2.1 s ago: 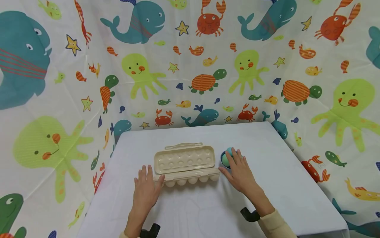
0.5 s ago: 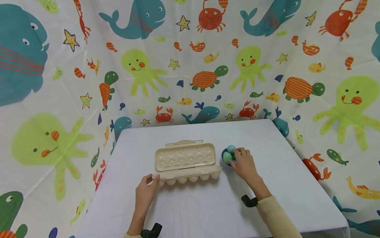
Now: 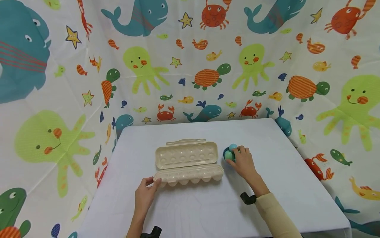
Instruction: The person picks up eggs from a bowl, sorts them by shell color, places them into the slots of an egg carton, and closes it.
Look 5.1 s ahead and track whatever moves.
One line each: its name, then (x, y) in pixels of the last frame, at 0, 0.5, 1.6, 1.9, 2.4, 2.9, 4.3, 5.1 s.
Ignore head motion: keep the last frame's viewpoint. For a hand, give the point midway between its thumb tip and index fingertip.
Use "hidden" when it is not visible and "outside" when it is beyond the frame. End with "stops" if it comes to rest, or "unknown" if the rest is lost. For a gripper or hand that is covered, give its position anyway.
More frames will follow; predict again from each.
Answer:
beige plastic egg carton: (188, 164) (189, 169) (189, 175) stops
green egg: (229, 156) (229, 155) (228, 156) (228, 155) (227, 152) (213, 154) (163, 177) (161, 179)
left hand: (152, 179) (154, 188) (154, 194) stops
right hand: (227, 156) (226, 157) (225, 156) (225, 156) (225, 152) (209, 155) (157, 178) (161, 180)

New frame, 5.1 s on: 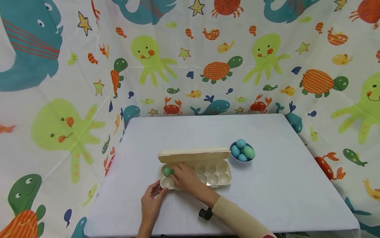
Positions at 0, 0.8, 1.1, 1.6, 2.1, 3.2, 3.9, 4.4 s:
right hand: (168, 173) (212, 150) (214, 149) (213, 139) (212, 136) (213, 134) (241, 143) (244, 150)

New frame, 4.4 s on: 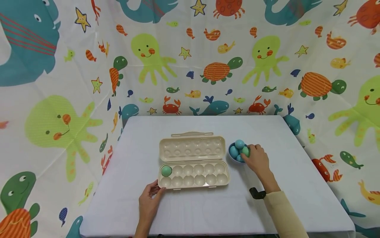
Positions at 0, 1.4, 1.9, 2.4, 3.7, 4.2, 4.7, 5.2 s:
green egg: (246, 152) (217, 149) (190, 160) (180, 167) (177, 171) stops
right hand: (244, 151) (211, 149) (185, 160) (175, 167) (172, 172) (177, 167) (189, 153) (212, 137)

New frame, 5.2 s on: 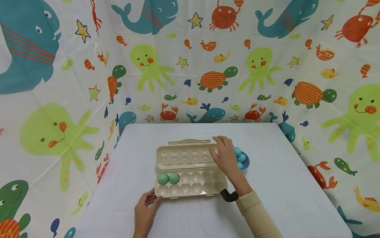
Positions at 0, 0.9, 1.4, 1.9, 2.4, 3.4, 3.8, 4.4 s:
blue egg: (237, 151) hidden hidden (234, 152) (233, 150) (179, 173) (168, 185) (162, 189)
right hand: (209, 143) (229, 148) (231, 151) (232, 151) (230, 149) (174, 174) (163, 186) (157, 189)

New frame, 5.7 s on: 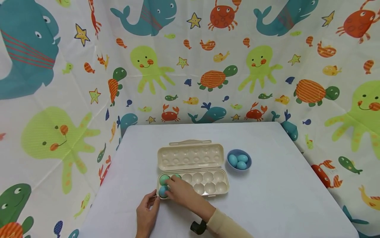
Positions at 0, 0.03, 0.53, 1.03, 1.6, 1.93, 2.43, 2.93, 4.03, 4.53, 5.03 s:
blue egg: (242, 165) (242, 165) (242, 165) (242, 165) hidden hidden hidden hidden (239, 164) (233, 156) (219, 156)
right hand: (161, 188) (162, 188) (181, 165) (207, 155) (224, 156) (227, 157) (233, 160) (236, 165) (238, 161) (229, 155) (214, 155)

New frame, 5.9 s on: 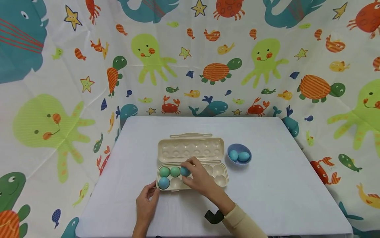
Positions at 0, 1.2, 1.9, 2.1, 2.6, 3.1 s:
blue egg: (185, 171) (175, 182) stops
right hand: (178, 173) (169, 183) (169, 183) (169, 182) (177, 169) (191, 152)

